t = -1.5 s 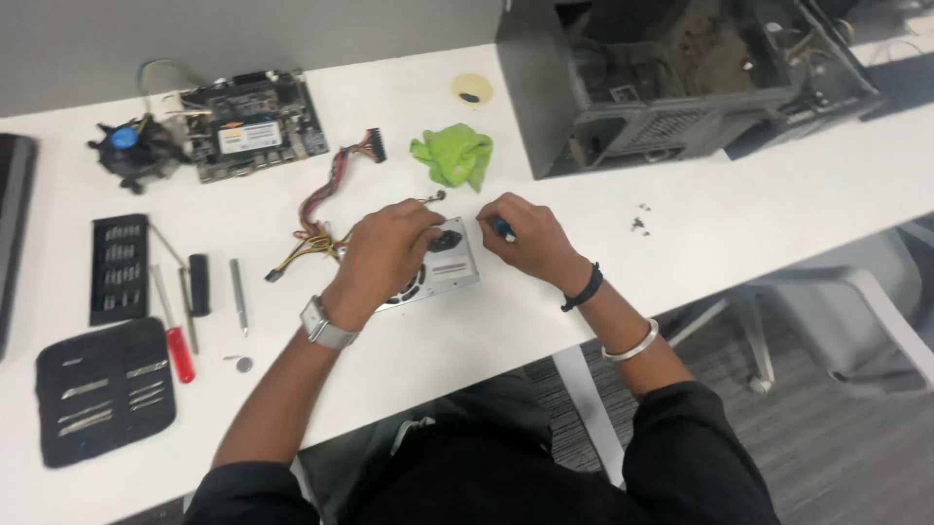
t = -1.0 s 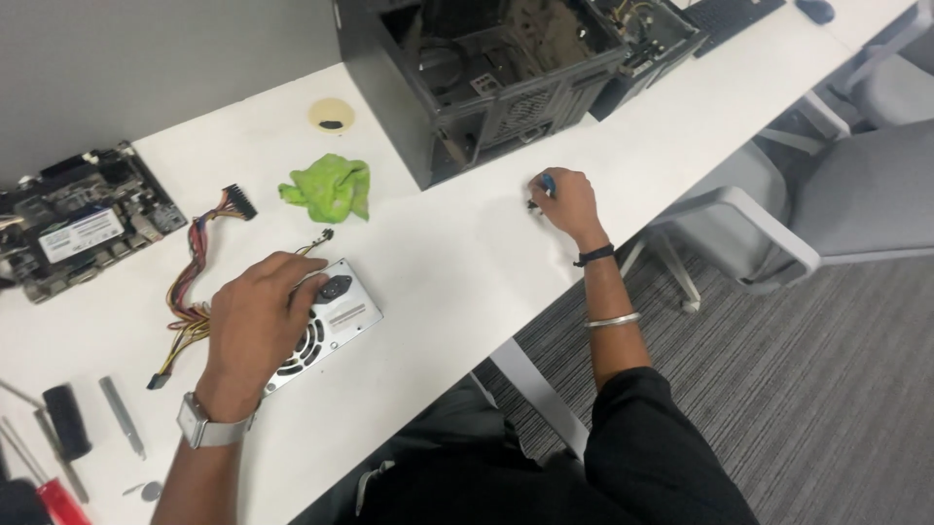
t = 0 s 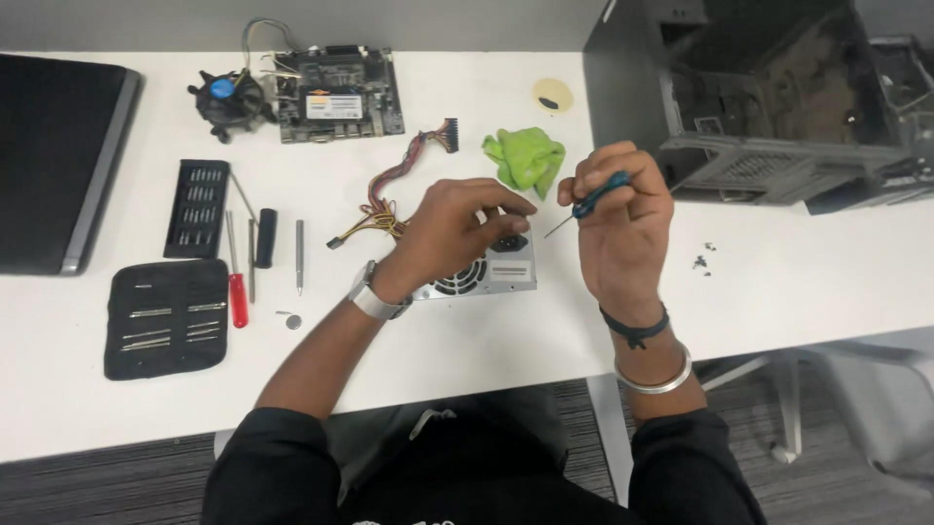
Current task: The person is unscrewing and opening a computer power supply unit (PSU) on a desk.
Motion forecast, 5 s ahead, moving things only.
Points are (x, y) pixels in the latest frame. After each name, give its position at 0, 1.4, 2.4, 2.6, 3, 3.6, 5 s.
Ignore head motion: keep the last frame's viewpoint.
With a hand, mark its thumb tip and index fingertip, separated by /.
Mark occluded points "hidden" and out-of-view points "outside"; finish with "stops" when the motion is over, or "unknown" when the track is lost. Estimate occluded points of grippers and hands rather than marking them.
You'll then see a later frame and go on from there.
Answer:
silver power supply unit with cables: (479, 264) (479, 266) (475, 270) (474, 270) (474, 270) (470, 270) (450, 323)
blue-handled screwdriver: (582, 209) (541, 196) (522, 190) (528, 191) (537, 205) (534, 186) (508, 190)
left hand: (524, 221)/(533, 207) (526, 227)/(530, 211) (523, 200)/(522, 168) (521, 202)/(531, 203) (537, 221)/(544, 213) (524, 223)/(518, 221) (472, 232)/(479, 176)
right hand: (621, 192)/(596, 186) (560, 152)/(560, 147) (526, 181)/(521, 172) (521, 173)/(523, 170) (546, 167)/(537, 171) (524, 189)/(517, 198) (555, 189)/(552, 226)

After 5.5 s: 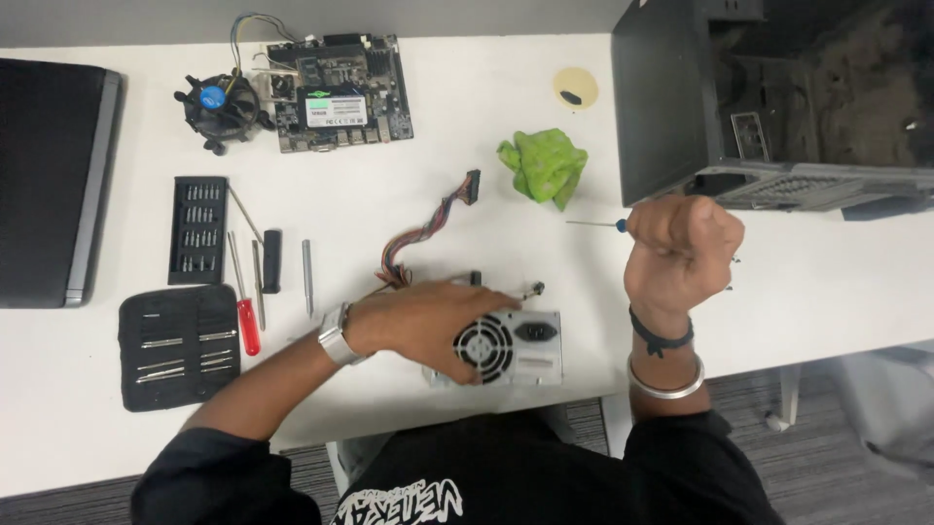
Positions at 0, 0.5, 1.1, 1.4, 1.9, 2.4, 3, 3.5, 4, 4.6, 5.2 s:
silver power supply unit with cables: (499, 347) (514, 296) (513, 315) (516, 299) (518, 301) (519, 300) (518, 300) (516, 299) (516, 297) (513, 290) (517, 301)
blue-handled screwdriver: (620, 225) (680, 318) (669, 300) (614, 302) (583, 282) (584, 279) (581, 275) (573, 281) hidden hidden hidden
left hand: (468, 381)/(512, 303) (487, 320)/(519, 247) (505, 366)/(524, 255) (508, 335)/(523, 251) (511, 334)/(524, 250) (512, 336)/(523, 251) (512, 334)/(523, 249) (512, 335)/(522, 248) (512, 338)/(521, 251) (506, 333)/(519, 244) (565, 286)/(552, 275)
right hand: (711, 206)/(690, 256) (534, 341)/(566, 254) (807, 257)/(749, 310) (726, 250)/(688, 303) (660, 214)/(637, 275) (657, 205)/(629, 270) (671, 208)/(626, 266) (654, 222)/(607, 271) (592, 231)/(582, 279) (570, 293)/(610, 311) (592, 269)/(607, 286)

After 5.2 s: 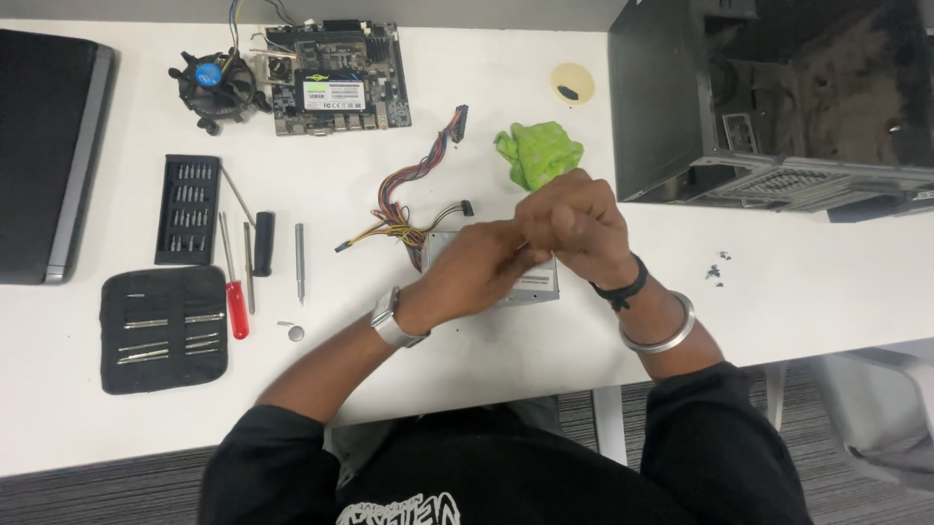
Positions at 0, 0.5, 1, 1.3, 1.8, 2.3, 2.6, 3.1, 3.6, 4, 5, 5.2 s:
blue-handled screwdriver: hidden (541, 233) (530, 232) hidden hidden hidden hidden (536, 241) (586, 234) (625, 228) (577, 224) (577, 224)
left hand: (541, 260)/(529, 251) (535, 243)/(537, 257) (515, 203)/(528, 212) (519, 216)/(529, 227) (521, 215)/(525, 231) (526, 227)/(532, 229) (514, 249)/(538, 243) (509, 200)/(524, 205) (512, 204)/(526, 220) (513, 210)/(527, 223) (153, 263)/(151, 253) (221, 275)/(215, 261)
right hand: (566, 221)/(580, 247) (612, 188)/(585, 228) (594, 183)/(576, 238) (537, 207)/(551, 249) (539, 270)/(579, 257) (571, 206)/(598, 236) (570, 175)/(541, 232) (588, 210)/(587, 269) (551, 246)/(589, 264) (734, 190)/(724, 229) (502, 184)/(513, 185) (481, 177)/(491, 176)

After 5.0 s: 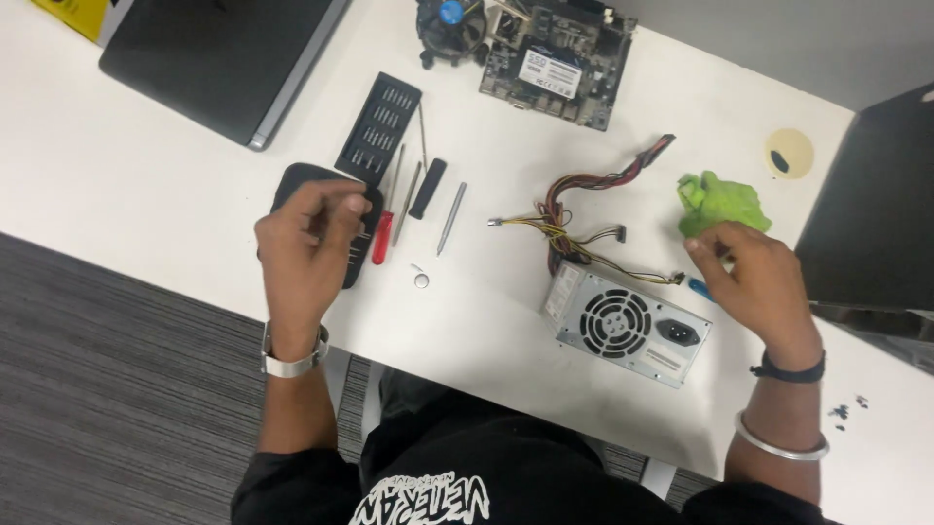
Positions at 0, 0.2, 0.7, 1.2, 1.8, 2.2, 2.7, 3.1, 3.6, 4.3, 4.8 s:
silver power supply unit with cables: (635, 330) (635, 330) (635, 330) (635, 330) (651, 346) (653, 343) (651, 344) (649, 344) (653, 343) (645, 346) (669, 361)
silver pen-style precision screwdriver: (451, 219) (451, 219) (476, 213) (805, 369) (779, 366) (774, 361) (765, 360) (750, 353) hidden hidden (758, 350)
left hand: (356, 199)/(357, 187) (398, 225)/(399, 210) (474, 234)/(461, 229) (767, 376)/(775, 370) (681, 325)/(680, 312) (687, 323)/(681, 314) (684, 324)/(681, 315) (683, 324)/(682, 315) (682, 324)/(677, 320) (666, 324)/(665, 309) (698, 348)/(705, 342)
right hand: (693, 244)/(702, 248) (679, 233)/(687, 234) (681, 238)/(693, 237) (856, 356)/(803, 321) (898, 374)/(808, 392) (877, 376)/(790, 392) (843, 369)/(777, 396) (847, 372)/(783, 398) (801, 359)/(763, 396) (754, 334)/(717, 358) (745, 346)/(748, 342)

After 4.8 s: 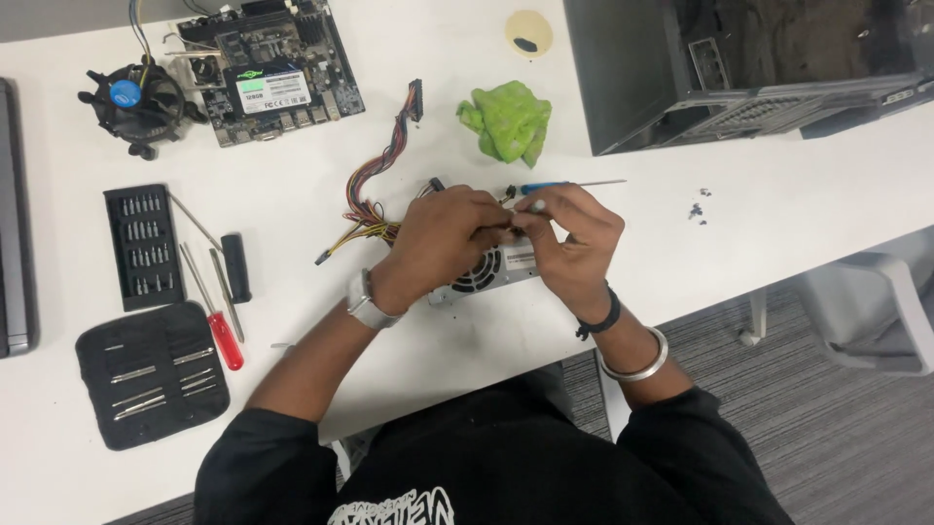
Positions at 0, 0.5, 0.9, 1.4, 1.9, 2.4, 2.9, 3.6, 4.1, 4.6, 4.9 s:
left hand: (502, 235)/(504, 227) (536, 221)/(547, 208) (517, 215)/(532, 217) (522, 224)/(531, 215) (517, 214)/(537, 207) (529, 210)/(552, 199) (528, 203)/(549, 192) (537, 202)/(546, 199) (539, 201)/(552, 197) stops
right hand: (525, 212)/(521, 207) (544, 221)/(528, 225) (519, 223)/(517, 215) (514, 218)/(528, 209) (528, 207)/(527, 198) (525, 214)/(528, 205) (522, 222)/(516, 198) (527, 203)/(539, 206) (531, 202)/(538, 200) (530, 205)/(531, 198) (520, 211)/(529, 199)

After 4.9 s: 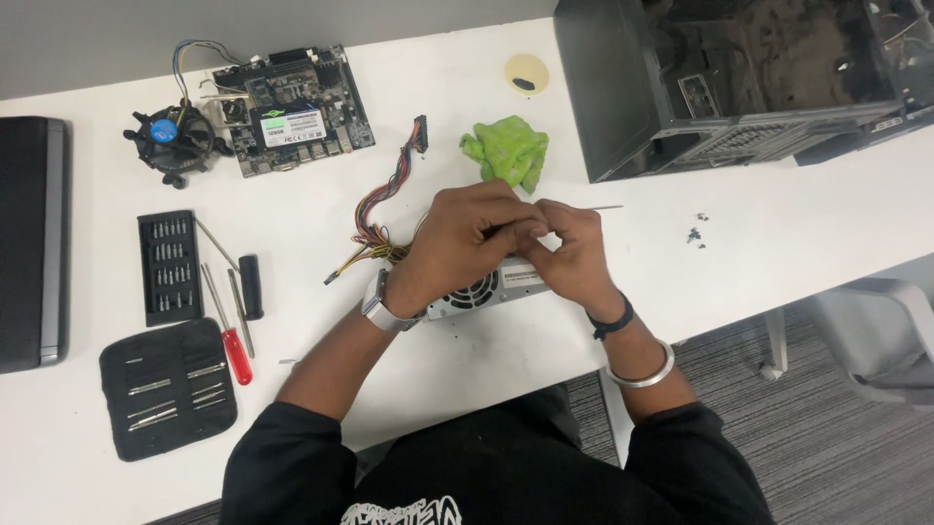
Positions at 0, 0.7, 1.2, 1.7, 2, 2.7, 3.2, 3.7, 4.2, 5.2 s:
silver pen-style precision screwdriver: hidden hidden hidden hidden hidden hidden hidden (520, 229) (531, 240) (604, 236)
left hand: (531, 226)/(537, 219) (538, 227)/(538, 221) (540, 225)/(540, 219) (541, 221)/(541, 210) (541, 224)/(542, 214) (539, 237)/(542, 228) (546, 246)/(530, 235) (561, 249)/(539, 241) (563, 259)/(539, 246) (478, 270)/(482, 264)
right hand: (515, 239)/(522, 228) (522, 238)/(529, 228) (524, 241)/(514, 231) (523, 238)/(519, 233) (521, 240)/(518, 233) (525, 244)/(520, 230) (535, 241)/(537, 233) (537, 239)/(536, 226) (532, 254)/(522, 238) (605, 233)/(597, 218)

